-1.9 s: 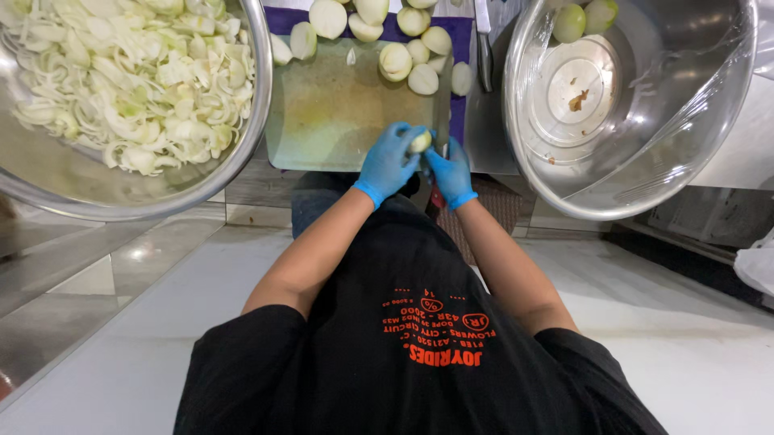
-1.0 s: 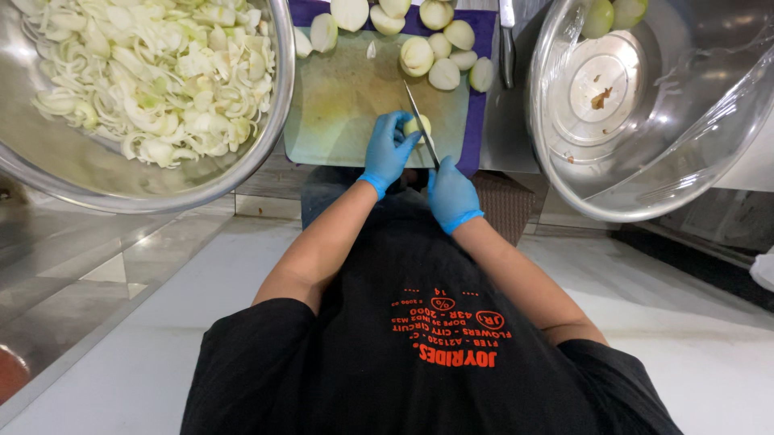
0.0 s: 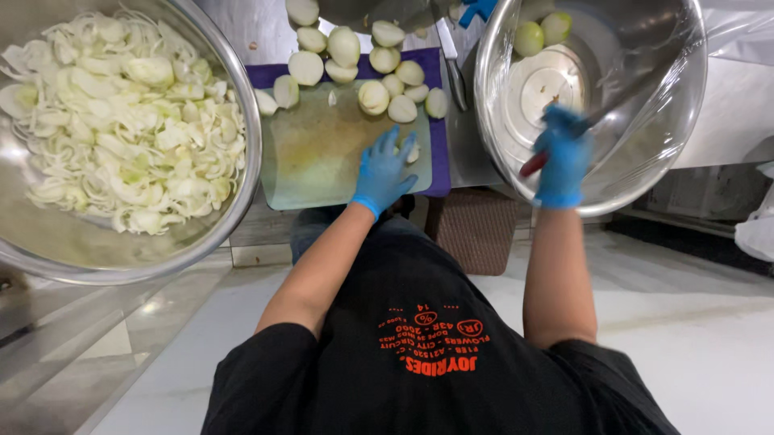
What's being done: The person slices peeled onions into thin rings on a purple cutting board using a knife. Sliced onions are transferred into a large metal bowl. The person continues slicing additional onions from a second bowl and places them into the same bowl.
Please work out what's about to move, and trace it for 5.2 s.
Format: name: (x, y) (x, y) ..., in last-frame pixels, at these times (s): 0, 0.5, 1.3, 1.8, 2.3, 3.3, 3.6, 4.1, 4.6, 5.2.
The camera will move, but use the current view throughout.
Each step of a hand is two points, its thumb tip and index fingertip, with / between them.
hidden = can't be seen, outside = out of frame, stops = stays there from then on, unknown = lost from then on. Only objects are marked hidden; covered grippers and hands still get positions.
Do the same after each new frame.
kitchen knife: (608, 109) outside (441, 90) (378, 146) (372, 155) (375, 145) (367, 134) (395, 163) (408, 137) (572, 11)
peeled onion: (409, 151) (340, 80) (370, 64) stops
peeled onion: (527, 39) (527, 35) (443, 154) (360, 148) (367, 152) (375, 147) (378, 148) (380, 149) (391, 148) (397, 147)
left hand: (410, 175)/(409, 138) (354, 102)/(347, 71) (409, 174)/(422, 166) (366, 159)/(349, 131) (365, 160)/(351, 141) (374, 152)/(361, 145) (380, 160)/(360, 141) (369, 140)/(355, 121) (393, 174)/(382, 144) (390, 172)/(395, 131)
right hand: (540, 127)/(544, 115) (515, 23)/(538, 1) (445, 172)/(456, 144) (401, 185)/(404, 173) (394, 188)/(403, 185) (396, 177)/(409, 174) (390, 169)/(402, 165) (414, 186)/(421, 184) (424, 174)/(428, 171) (539, 31)/(571, 18)

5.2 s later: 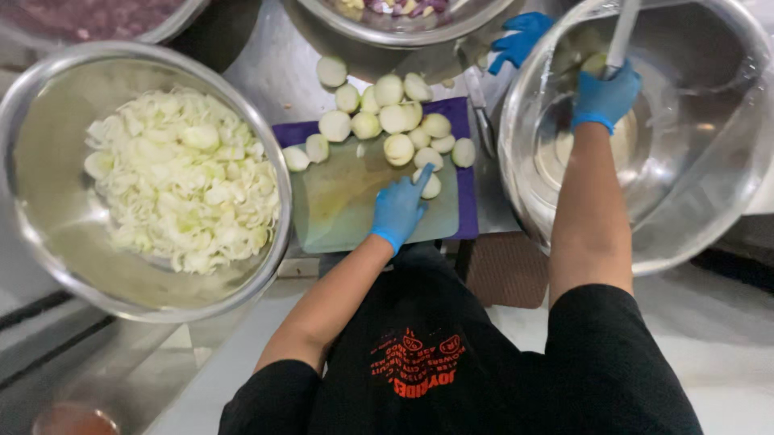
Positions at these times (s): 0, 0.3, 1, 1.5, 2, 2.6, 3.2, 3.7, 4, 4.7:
kitchen knife: (622, 36) (628, 14) (492, 240) (404, 183) (397, 197) (387, 184) (412, 172) (411, 177) (399, 201) (392, 204)
peeled onion: (596, 66) (607, 71) (470, 230) (389, 189) (391, 193) (395, 194) (399, 184) (392, 201) (378, 197) (383, 210)
left hand: (421, 206)/(426, 167) (431, 180)/(441, 164) (457, 192)/(453, 169) (397, 192)/(384, 173) (395, 200)/(380, 186) (395, 202)/(379, 191) (384, 201)/(374, 174) (382, 207)/(397, 187) (384, 206)/(367, 195) (387, 216)/(383, 198)
right hand: (583, 59)/(621, 44) (586, 73)/(618, 53) (467, 245)/(482, 216) (423, 220)/(424, 201) (419, 228)/(427, 224) (417, 215)/(422, 212) (435, 207)/(441, 203) (433, 215)/(439, 210) (427, 222)/(430, 216) (412, 232)/(419, 230)

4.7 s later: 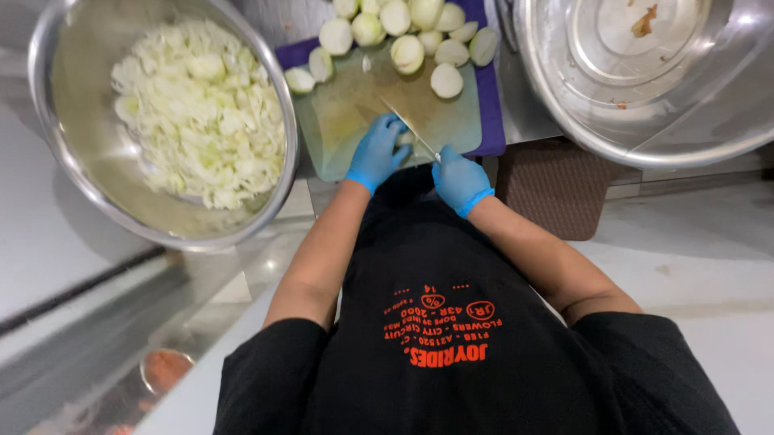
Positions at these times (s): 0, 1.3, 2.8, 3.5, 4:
kitchen knife: (414, 133) (402, 131) (414, 124) (437, 119) (420, 119)
peeled onion: (404, 140) (399, 134) (417, 130) (428, 126) (425, 121)
left hand: (409, 146)/(402, 126) (404, 148)/(395, 138) (416, 146)/(409, 132) (423, 148)/(418, 130) (422, 141)/(417, 125)

